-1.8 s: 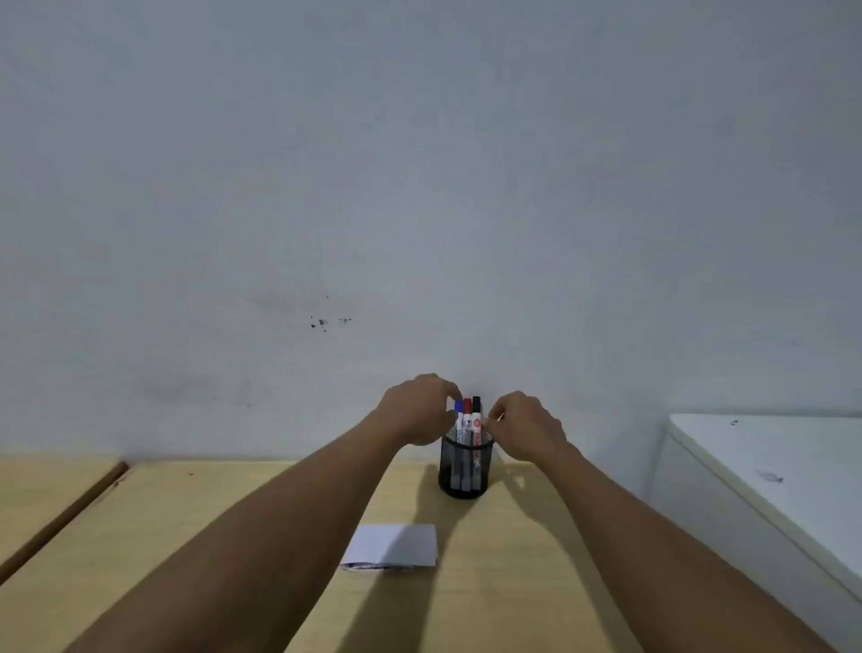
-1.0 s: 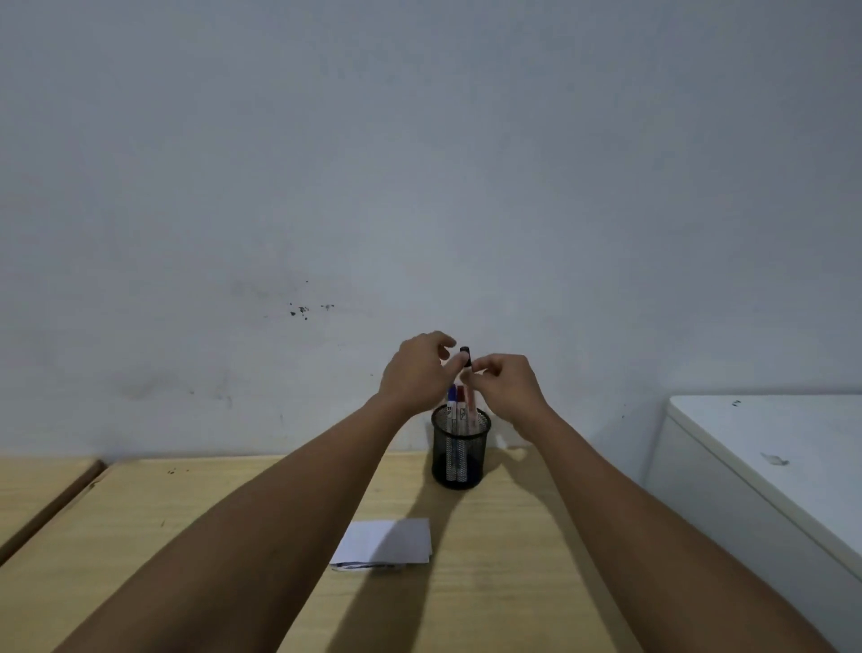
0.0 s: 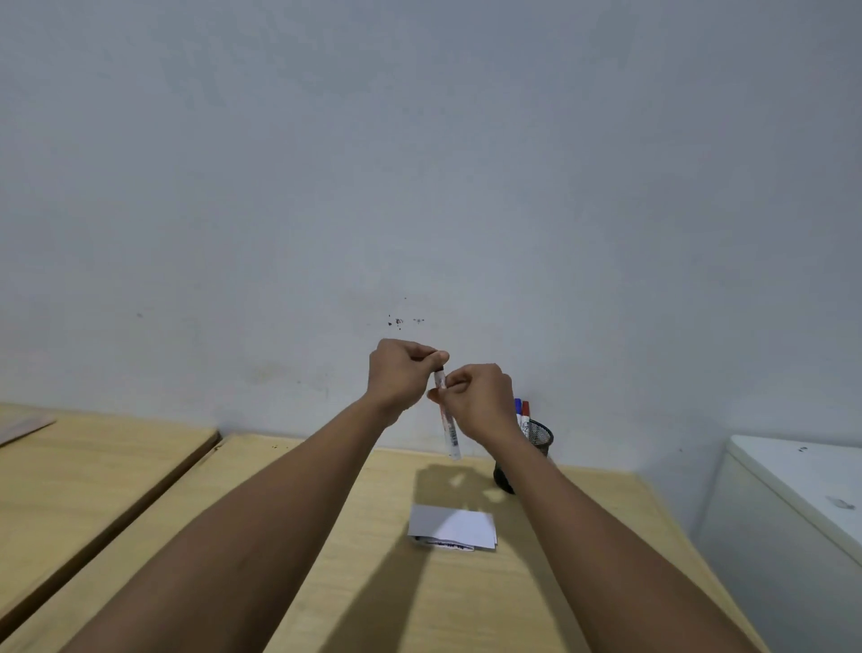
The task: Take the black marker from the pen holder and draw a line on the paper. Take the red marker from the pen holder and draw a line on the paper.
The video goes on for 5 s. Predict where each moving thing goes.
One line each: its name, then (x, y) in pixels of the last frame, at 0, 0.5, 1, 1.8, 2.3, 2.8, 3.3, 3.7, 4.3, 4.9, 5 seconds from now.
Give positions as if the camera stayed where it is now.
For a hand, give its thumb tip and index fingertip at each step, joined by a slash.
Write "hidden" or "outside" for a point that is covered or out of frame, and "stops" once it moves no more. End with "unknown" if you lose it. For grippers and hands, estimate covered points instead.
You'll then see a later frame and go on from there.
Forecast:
black marker: (447, 411) (455, 470) (456, 450) (448, 478) (445, 481) (468, 432) (504, 443) (529, 418) (541, 386) (555, 403) (550, 417)
black marker cap: hidden hidden hidden (383, 490) (383, 490) (384, 490) (429, 451) (476, 436) (513, 381) (550, 386) (545, 395)
left hand: (444, 353)/(442, 357) (395, 462)/(390, 463) (388, 489)/(369, 469) (410, 523)/(409, 523) (411, 524)/(404, 525) (407, 498)/(386, 502) (429, 448)/(430, 446) (475, 438)/(476, 432) (520, 386)/(520, 371) (525, 411)/(526, 393) (527, 413)/(528, 401)
right hand: (429, 394)/(444, 392) (444, 449)/(452, 448) (462, 449)/(459, 430) (422, 491)/(426, 507) (419, 497)/(419, 514) (436, 437)/(436, 443) (473, 436)/(465, 451) (496, 411)/(486, 433) (534, 403)/(537, 378) (545, 405)/(552, 371) (541, 415)/(545, 383)

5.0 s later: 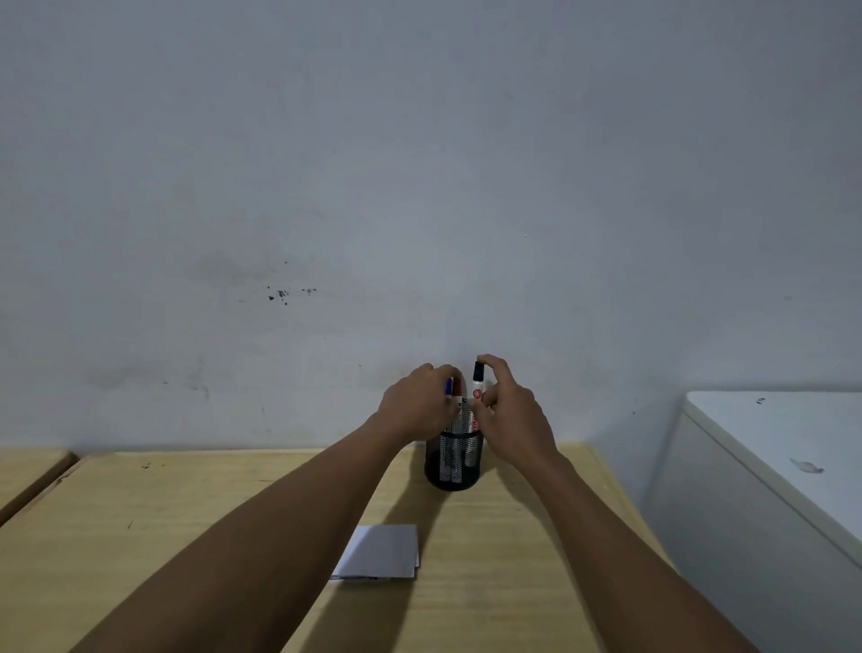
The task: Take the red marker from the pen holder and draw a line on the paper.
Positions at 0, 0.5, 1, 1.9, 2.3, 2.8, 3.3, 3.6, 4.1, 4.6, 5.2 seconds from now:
black marker: (475, 407) (456, 423) stops
red marker: (458, 427) (455, 427) (402, 362) (372, 423) (380, 443) (365, 458) (385, 477) (367, 481) (351, 499) (349, 500) (367, 462)
black marker cap: (478, 370) (463, 383) stops
red marker cap: (457, 386) (421, 366) (371, 337) (320, 396) (326, 423) (304, 437) (281, 513) (272, 522) stops
left hand: (456, 396)/(460, 378) (459, 389)/(459, 383) (363, 322)/(371, 325) (312, 374)/(319, 395) (333, 406)/(332, 423) (308, 411)/(310, 432) (281, 508)/(278, 484) (281, 521)/(252, 501) (304, 557)/(305, 552) (301, 562)/(306, 553) (302, 562)/(296, 551)
right hand: (473, 396)/(476, 357) (480, 397)/(468, 366) (433, 379)/(439, 365) (354, 404)/(351, 391) (360, 431)/(358, 418) (354, 456)/(342, 433) (363, 487)/(372, 462) (343, 481)/(348, 491) (336, 497)/(332, 522) (331, 503)/(331, 536) (347, 458)/(343, 474)

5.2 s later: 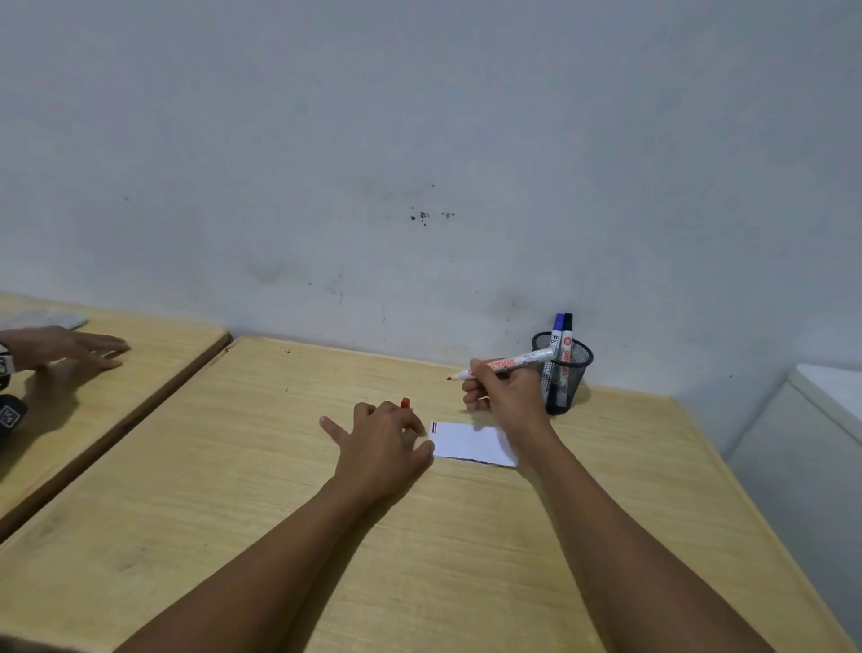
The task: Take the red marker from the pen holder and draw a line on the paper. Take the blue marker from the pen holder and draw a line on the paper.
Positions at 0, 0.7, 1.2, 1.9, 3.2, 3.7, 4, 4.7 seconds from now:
red marker: (502, 365) (555, 349) (618, 332) (645, 307) (623, 299) (590, 336) (575, 351) (575, 351)
blue marker: (552, 353) (552, 353) (552, 353) (552, 353) (552, 353) (552, 353) (557, 344) (577, 245)
red marker cap: (405, 403) (459, 372) (512, 341) (530, 321) (611, 278) (581, 320) (574, 322) (574, 322)
blue marker cap: (559, 322) (559, 322) (559, 322) (559, 322) (559, 322) (559, 322) (549, 319) (498, 243)
left hand: (430, 438)/(422, 431) (467, 369)/(458, 370) (512, 339)/(512, 338) (529, 314)/(530, 330) (565, 317)/(550, 303) (559, 334)/(554, 328) (554, 322)/(546, 307) (506, 230)/(507, 233)
right hand: (473, 365)/(467, 377) (506, 346)/(500, 362) (545, 321)/(531, 340) (557, 300)/(541, 318) (590, 309)/(606, 264) (577, 324)/(578, 311) (588, 318)/(579, 299) (573, 254)/(569, 254)

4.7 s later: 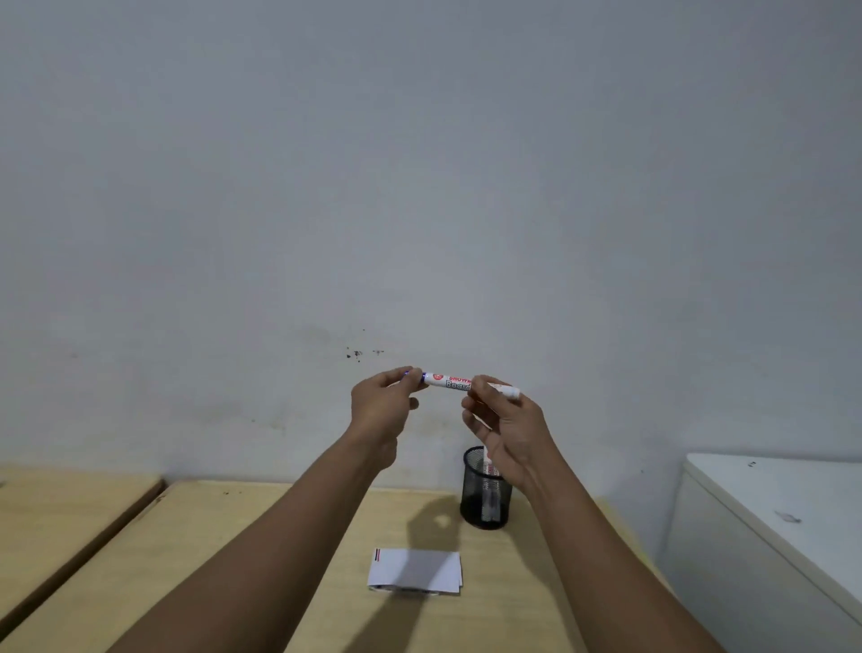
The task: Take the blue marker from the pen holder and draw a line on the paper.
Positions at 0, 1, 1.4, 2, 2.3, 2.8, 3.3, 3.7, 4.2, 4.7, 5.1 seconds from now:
blue marker: (462, 384) (460, 466) (443, 500) (410, 518) (416, 517) (409, 521) (406, 521) (405, 522) (436, 477) (467, 475) (486, 462)
blue marker cap: (415, 377) (361, 453) (345, 538) (346, 539) (346, 539) (346, 539) (346, 539) (346, 539) (364, 520) (382, 499) (433, 470)
left hand: (418, 368)/(420, 369) (371, 452)/(367, 448) (348, 538)/(347, 521) (367, 560)/(375, 553) (369, 567)/(372, 564) (371, 566)/(371, 563) (372, 566)/(370, 565) (373, 568)/(370, 564) (365, 551)/(353, 544) (379, 501)/(379, 497) (427, 472)/(432, 466)
right hand: (471, 384)/(470, 383) (431, 462)/(436, 447) (423, 495)/(427, 494) (389, 531)/(391, 543) (398, 528)/(394, 545) (391, 531)/(390, 544) (388, 533)/(388, 541) (387, 543)/(391, 555) (415, 478)/(412, 488) (434, 472)/(431, 483) (445, 454)/(438, 467)

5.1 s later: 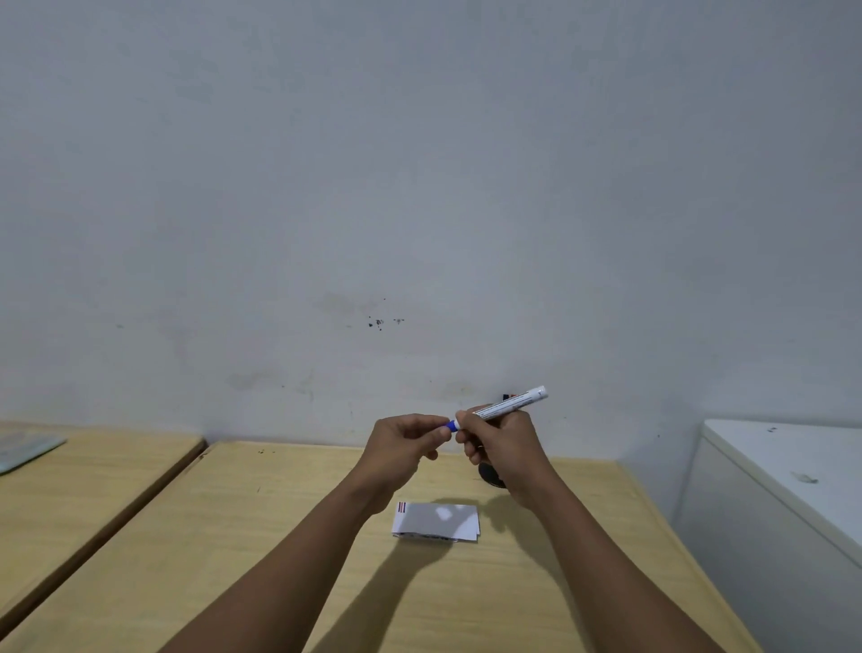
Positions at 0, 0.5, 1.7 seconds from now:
blue marker: (500, 408) (504, 397) (523, 414)
blue marker cap: (451, 427) (457, 407) (524, 389)
left hand: (446, 428)/(451, 423) (459, 408)/(460, 401) (513, 441)/(496, 404)
right hand: (462, 412)/(456, 425) (470, 388)/(466, 408) (520, 413)/(519, 377)

